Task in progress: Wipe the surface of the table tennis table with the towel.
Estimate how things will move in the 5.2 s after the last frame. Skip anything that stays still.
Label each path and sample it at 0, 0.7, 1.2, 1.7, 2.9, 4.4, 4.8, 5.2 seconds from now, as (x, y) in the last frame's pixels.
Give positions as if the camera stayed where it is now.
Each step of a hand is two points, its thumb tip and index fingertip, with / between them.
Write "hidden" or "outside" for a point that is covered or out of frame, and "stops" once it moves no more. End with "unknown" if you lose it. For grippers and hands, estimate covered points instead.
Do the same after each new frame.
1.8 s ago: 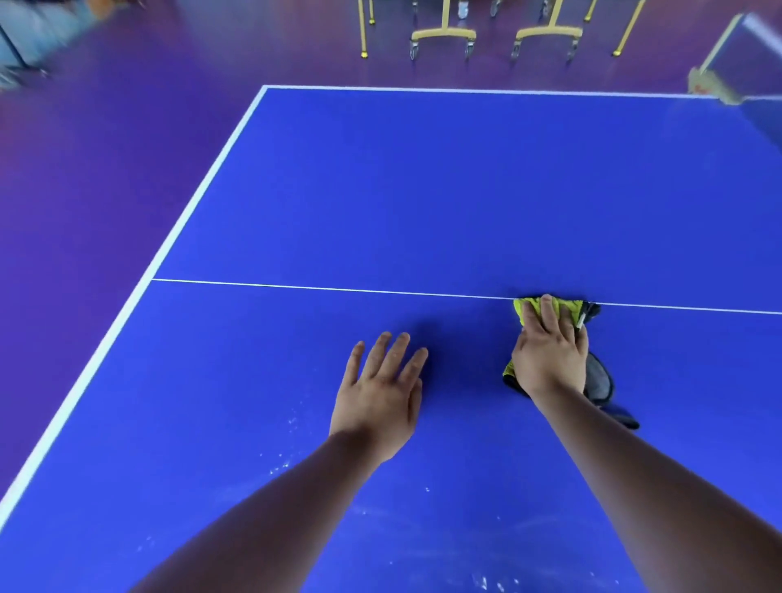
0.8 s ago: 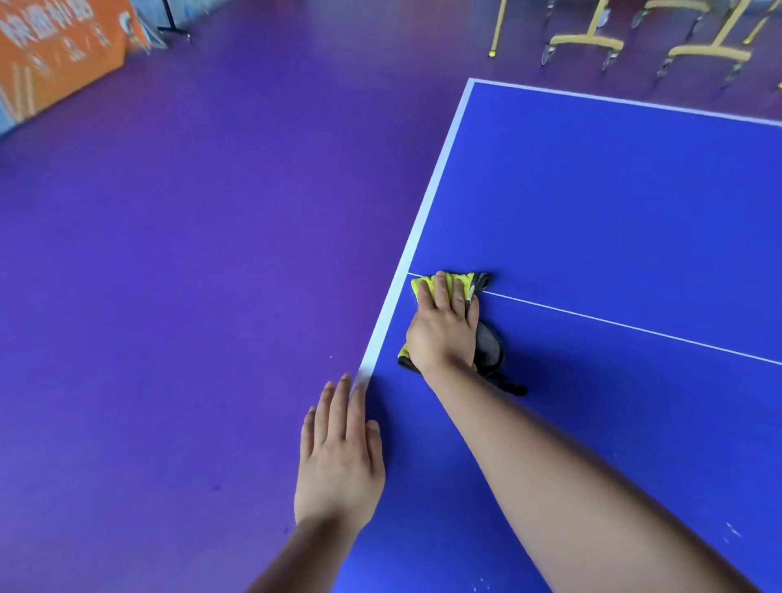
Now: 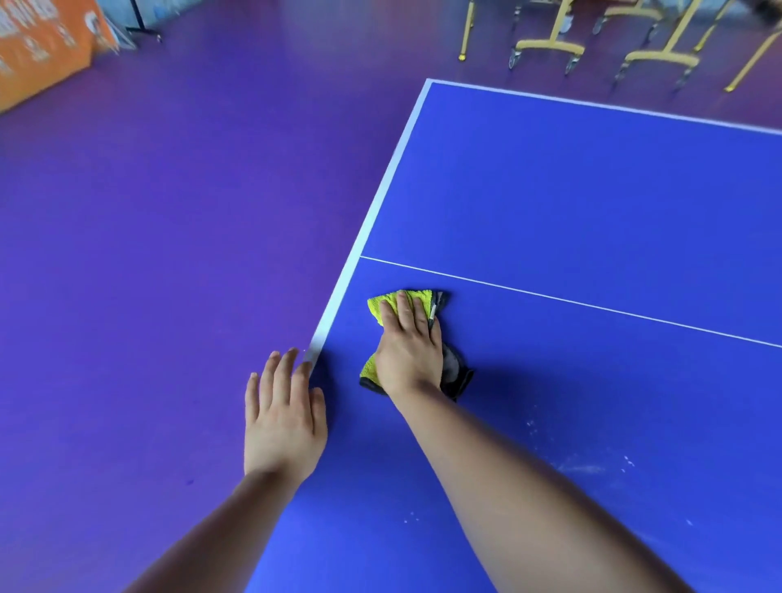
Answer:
yellow and gray towel: (413, 344) (662, 404) outside outside outside outside outside outside
left hand: (307, 394)/(301, 372) (614, 436)/(589, 407) outside outside outside outside outside/(715, 555) outside/(625, 537)
right hand: (393, 337)/(388, 299) (638, 398)/(627, 362) outside outside outside outside outside (747, 530)/(748, 485)

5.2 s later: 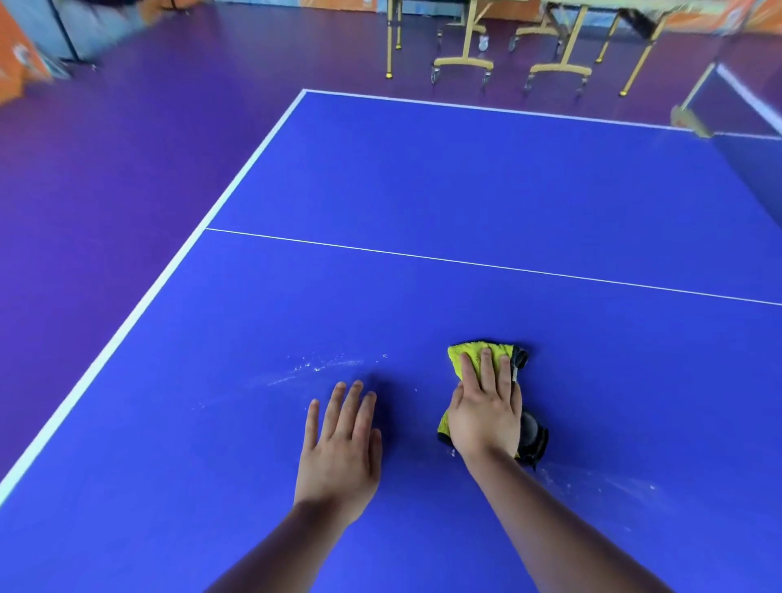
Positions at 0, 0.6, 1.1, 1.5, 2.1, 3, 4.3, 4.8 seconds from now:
yellow and gray towel: (491, 400) (349, 385) (202, 367) (156, 359) (90, 344) (200, 432) (656, 502) (650, 500)
left hand: (368, 434)/(362, 403) (137, 418)/(142, 390) (52, 463)/(68, 427) (40, 469)/(59, 452) (40, 465)/(63, 442) (37, 491)/(62, 464) (553, 544)/(529, 504) (551, 543)/(529, 502)
right hand: (464, 395)/(467, 363) (326, 374)/(336, 348) (177, 364)/(192, 335) (134, 366)/(140, 330) (75, 348)/(68, 314) (179, 445)/(172, 416) (641, 497)/(621, 456) (632, 502)/(620, 460)

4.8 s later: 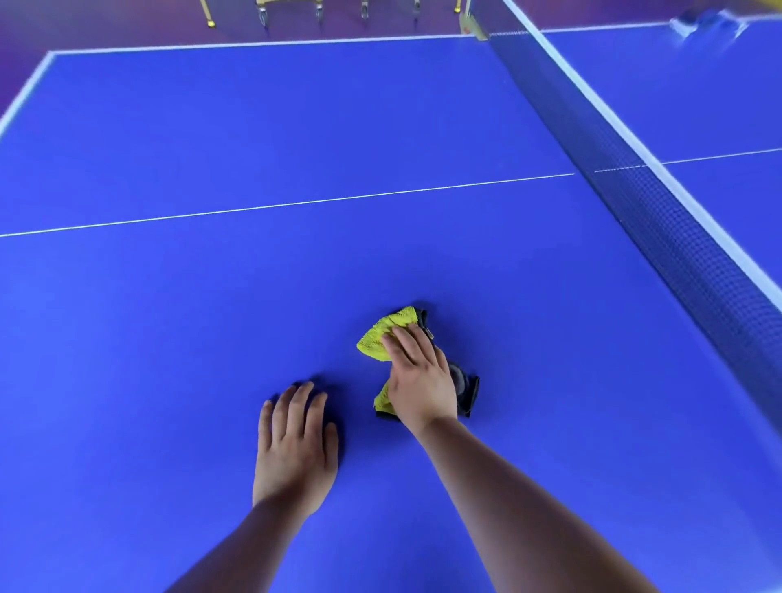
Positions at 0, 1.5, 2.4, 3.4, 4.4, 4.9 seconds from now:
yellow and gray towel: (415, 364) (655, 349) (710, 349) (624, 422) (475, 460) (275, 502)
left hand: (323, 426)/(315, 401) (593, 423)/(566, 399) (594, 421)/(565, 397) (512, 465)/(499, 432) (344, 502)/(333, 466) outside/(25, 520)
right hand: (403, 371)/(390, 341) (649, 360)/(628, 325) (699, 342)/(683, 315) (603, 413)/(592, 383) (454, 450)/(460, 413) (244, 498)/(272, 449)

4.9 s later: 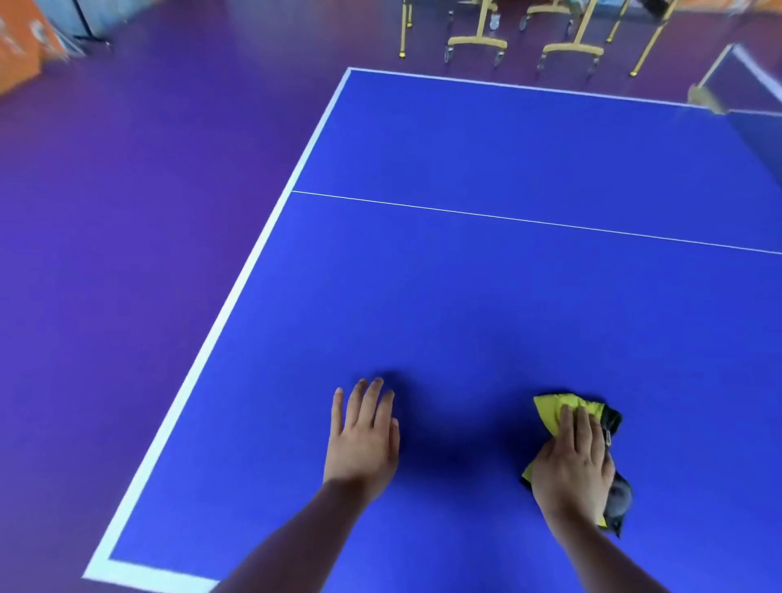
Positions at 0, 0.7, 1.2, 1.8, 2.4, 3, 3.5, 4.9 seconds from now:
yellow and gray towel: (578, 459) (292, 399) (236, 359) (167, 416) (280, 482) (546, 504) (630, 528) outside
left hand: (386, 424)/(382, 403) (150, 439)/(161, 421) (147, 443)/(162, 430) (52, 482)/(75, 467) (175, 522)/(183, 493) (457, 531)/(447, 499) (568, 549)/(551, 506) outside
right hand: (554, 446)/(566, 416) (270, 394)/(290, 367) (213, 368)/(227, 334) (137, 445)/(135, 405) (260, 502)/(252, 463) (537, 517)/(517, 471) (618, 530)/(601, 486) outside

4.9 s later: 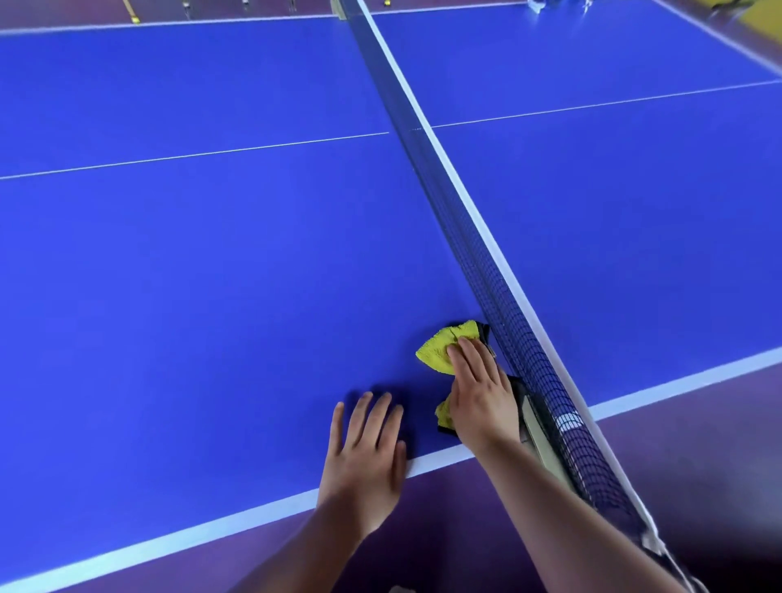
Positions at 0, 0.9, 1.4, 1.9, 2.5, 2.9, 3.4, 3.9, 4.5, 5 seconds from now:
yellow and gray towel: (469, 378) (324, 454) outside outside outside outside outside outside outside outside
left hand: (396, 443)/(392, 412) (218, 503)/(222, 461) outside outside outside outside outside outside outside outside
right hand: (464, 379)/(455, 352) (297, 464)/(312, 417) outside outside outside outside outside outside outside outside

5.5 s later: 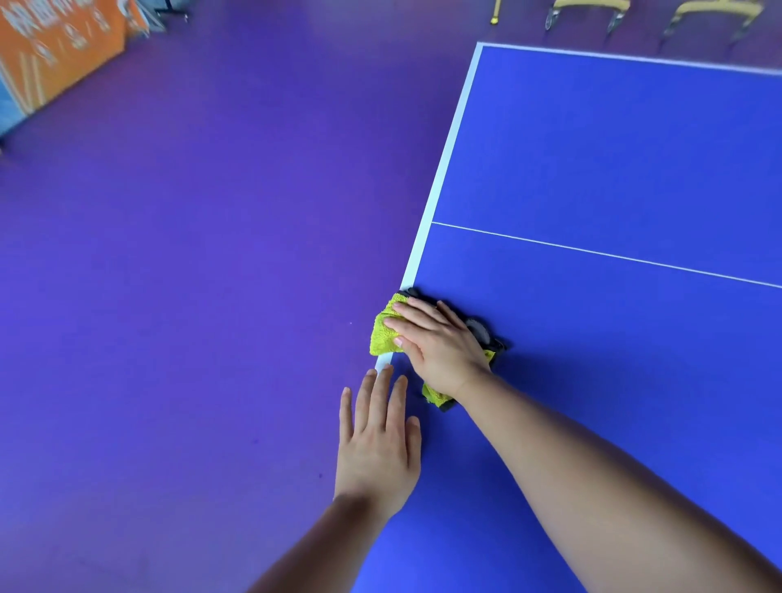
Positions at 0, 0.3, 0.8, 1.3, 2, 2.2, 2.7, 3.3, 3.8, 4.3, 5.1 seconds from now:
yellow and gray towel: (437, 344) (448, 294) (452, 256) (456, 255) (516, 266) (516, 276) (504, 444) outside outside outside (609, 412)
left hand: (405, 420)/(397, 385) (427, 386)/(418, 357) (427, 385)/(420, 357) (461, 246)/(434, 227) (541, 260)/(520, 238) (533, 272)/(519, 252) (523, 441)/(510, 398) outside outside outside (634, 407)/(619, 361)
right hand: (404, 334)/(389, 317) (419, 281)/(407, 270) (424, 242)/(419, 229) (621, 323)/(625, 298) (618, 322)/(624, 302) (618, 321)/(624, 301) (626, 354)/(624, 330) (676, 586)/(665, 533) outside outside (781, 400)/(765, 368)

